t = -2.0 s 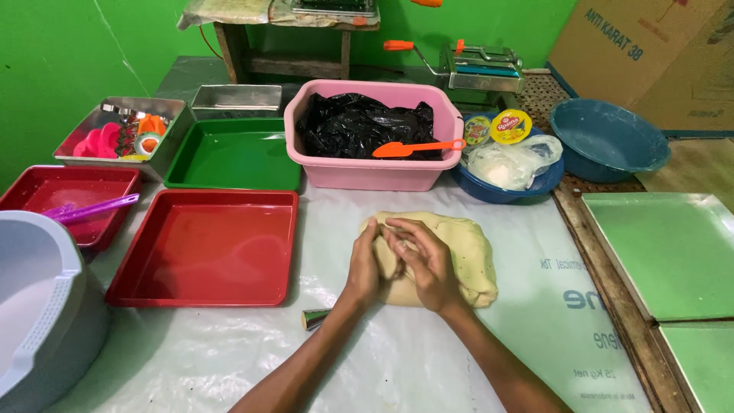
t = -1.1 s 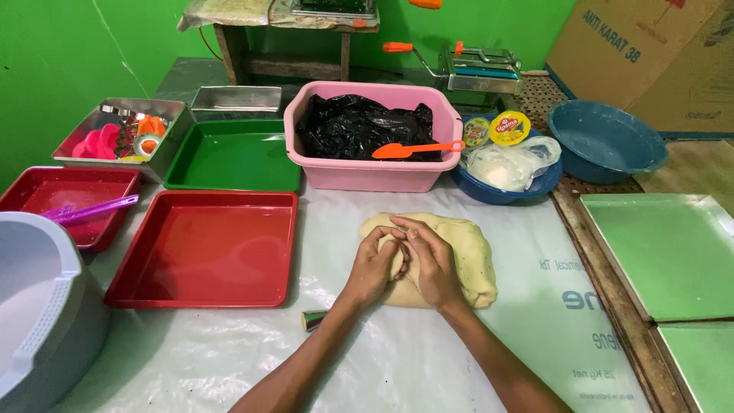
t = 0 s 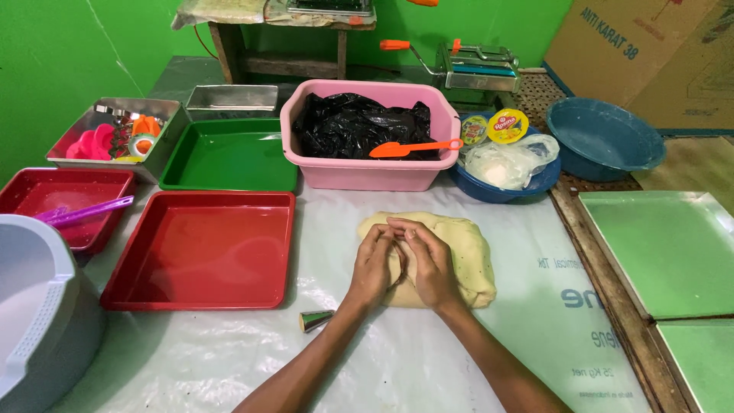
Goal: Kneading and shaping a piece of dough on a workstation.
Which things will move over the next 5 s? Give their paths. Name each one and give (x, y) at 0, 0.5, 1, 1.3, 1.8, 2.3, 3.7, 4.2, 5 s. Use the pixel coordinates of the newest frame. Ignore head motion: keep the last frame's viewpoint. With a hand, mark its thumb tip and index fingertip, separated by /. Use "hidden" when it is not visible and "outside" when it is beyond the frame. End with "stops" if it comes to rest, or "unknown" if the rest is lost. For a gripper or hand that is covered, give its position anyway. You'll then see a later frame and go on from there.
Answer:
small dough ball: (393, 262) (395, 264) (390, 266) (380, 245) (380, 249) (388, 252) (399, 251) (395, 252) (402, 263)
left hand: (388, 232)/(403, 235) (393, 230)/(408, 256) (383, 223)/(396, 267) (416, 247)/(393, 227) (396, 238)/(400, 240) (409, 247)/(408, 266) (423, 254)/(412, 270) (410, 250)/(412, 266) (405, 248)/(414, 267)
right hand: (408, 231)/(386, 222) (409, 234)/(388, 225) (406, 233)/(386, 224) (417, 229)/(392, 218) (407, 239)/(392, 223) (388, 252)/(385, 242) (426, 227)/(421, 221) (427, 248)/(429, 241) (431, 247)/(430, 241)

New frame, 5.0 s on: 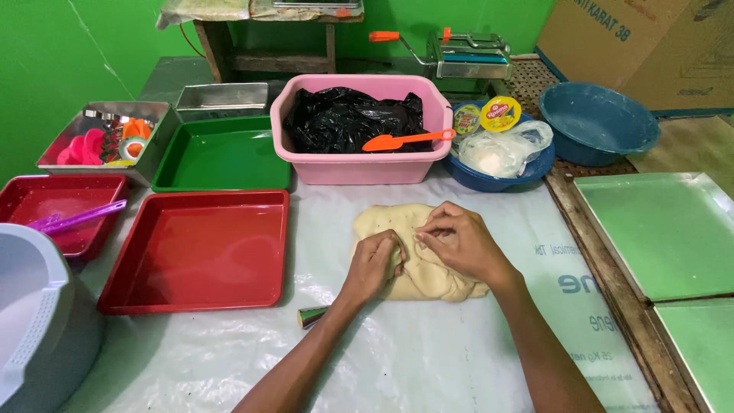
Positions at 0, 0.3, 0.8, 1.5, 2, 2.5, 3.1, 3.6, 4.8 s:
small dough ball: (393, 257) (393, 258) (394, 256) (394, 256) (392, 254) (388, 246) hidden hidden (370, 254)
left hand: (396, 241)/(406, 260) (395, 239)/(408, 257) (394, 240)/(407, 257) (397, 233)/(405, 262) (395, 226)/(402, 261) (377, 208)/(401, 227) (336, 204)/(368, 204) (367, 232)/(394, 221) (382, 244)/(384, 229)
right hand: (422, 239)/(421, 233) (419, 259)/(419, 242) (422, 258)/(414, 241) (423, 253)/(414, 237) (421, 255)/(416, 243) (394, 242)/(389, 206) (408, 210)/(393, 248) (364, 261)/(367, 210) (387, 257)/(378, 226)

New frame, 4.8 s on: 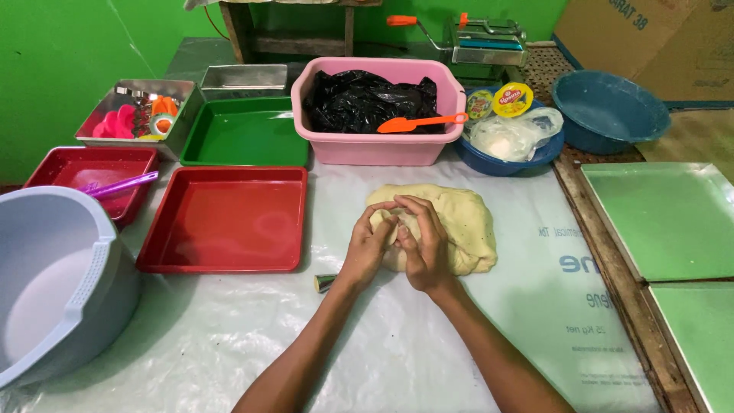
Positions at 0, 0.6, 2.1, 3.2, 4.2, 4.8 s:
small dough ball: (384, 226) (387, 229) (376, 242) (415, 240) (381, 239) (416, 248)
left hand: (396, 218)/(397, 205) (385, 219)/(400, 204) (333, 210)/(357, 169) (432, 270)/(410, 202) (396, 219)/(351, 166) (440, 281)/(402, 192)
right hand: (402, 226)/(394, 198) (410, 218)/(401, 193) (390, 232)/(382, 197) (459, 213)/(418, 165) (395, 231)/(372, 213) (431, 211)/(408, 189)

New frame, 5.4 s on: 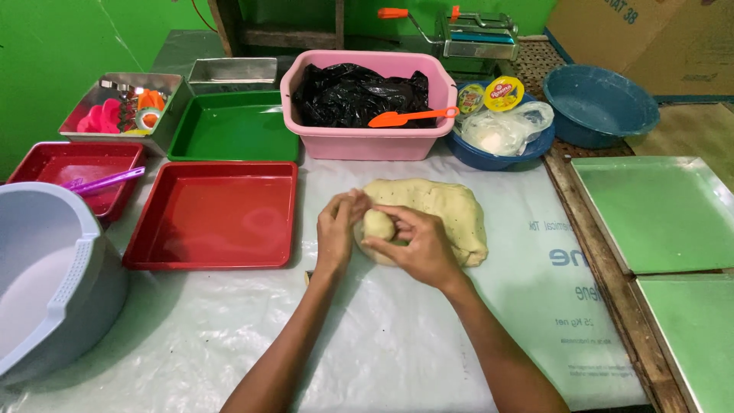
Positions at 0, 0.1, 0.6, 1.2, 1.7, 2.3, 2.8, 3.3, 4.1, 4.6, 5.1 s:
small dough ball: (378, 226) (383, 222) (383, 227) (393, 234) (392, 235) (393, 229) (389, 234) (390, 219) (374, 226) stops
left hand: (353, 192)/(363, 193) (362, 193)/(376, 203) (388, 213)/(392, 217) (400, 233)/(398, 235) (399, 232)/(392, 210) (398, 240)/(377, 181) (388, 224)/(371, 187) (399, 229)/(384, 193) (396, 240)/(381, 194) stops
right hand: (367, 247)/(373, 207) (369, 239)/(380, 202) (370, 242)/(370, 201) (374, 236)/(375, 217) (372, 244)/(367, 209) (378, 249)/(377, 196) (369, 252)/(365, 221) (382, 239)/(380, 207) (374, 239)/(366, 219) stops

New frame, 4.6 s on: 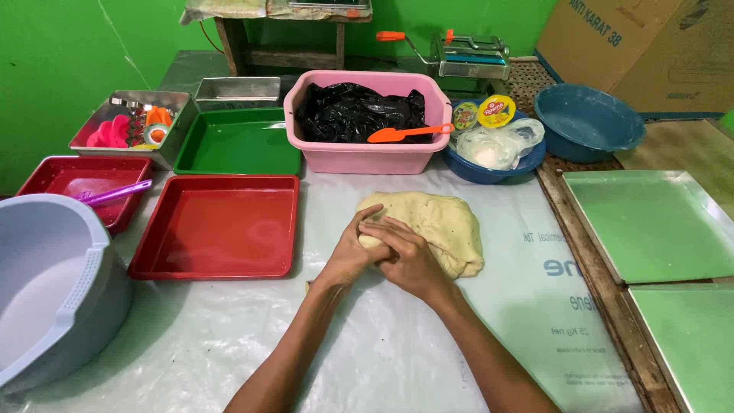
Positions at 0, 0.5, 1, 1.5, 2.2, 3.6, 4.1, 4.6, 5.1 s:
small dough ball: (370, 239) (369, 237) (368, 240) (370, 239) (372, 235) (391, 250) (395, 246) (388, 245) (359, 237)
left hand: (395, 254)/(382, 207) (391, 253)/(379, 205) (392, 253)/(377, 206) (393, 252)/(377, 206) (372, 227)/(363, 193) (396, 251)/(383, 206) (396, 254)/(386, 204) (396, 243)/(385, 205) (348, 208)/(370, 216)
right hand: (373, 250)/(360, 230) (374, 248)/(363, 229) (369, 253)/(357, 234) (371, 249)/(361, 229) (361, 256)/(367, 215) (367, 253)/(378, 245) (372, 251)/(383, 241) (370, 257)/(374, 237) (360, 262)/(372, 212)

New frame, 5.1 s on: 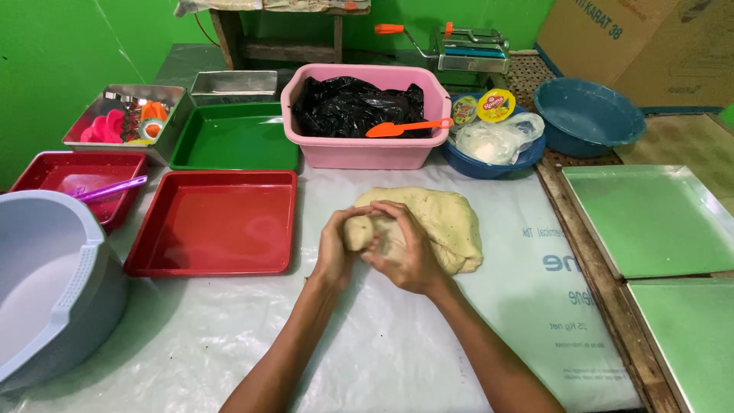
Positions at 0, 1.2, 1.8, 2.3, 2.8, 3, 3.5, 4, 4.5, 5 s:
small dough ball: (359, 233) (369, 222) (392, 235) (396, 240) (384, 254) (404, 260) (353, 259) (401, 255) (392, 254) (357, 249)
left hand: (348, 203)/(370, 212) (354, 207)/(372, 204) (402, 235)/(398, 233) (399, 242)/(398, 234) (358, 217)/(386, 195) (380, 241)/(397, 205) (297, 210)/(308, 175) (384, 245)/(392, 202) (377, 231)/(390, 201) (318, 210)/(335, 184)
right hand: (360, 258)/(372, 207) (370, 233)/(375, 208) (375, 240)/(379, 218) (369, 245)/(375, 228) (394, 240)/(382, 191) (429, 216)/(412, 176) (351, 286)/(350, 216) (417, 223)/(400, 191) (401, 240)/(399, 187) (356, 260)/(348, 210)

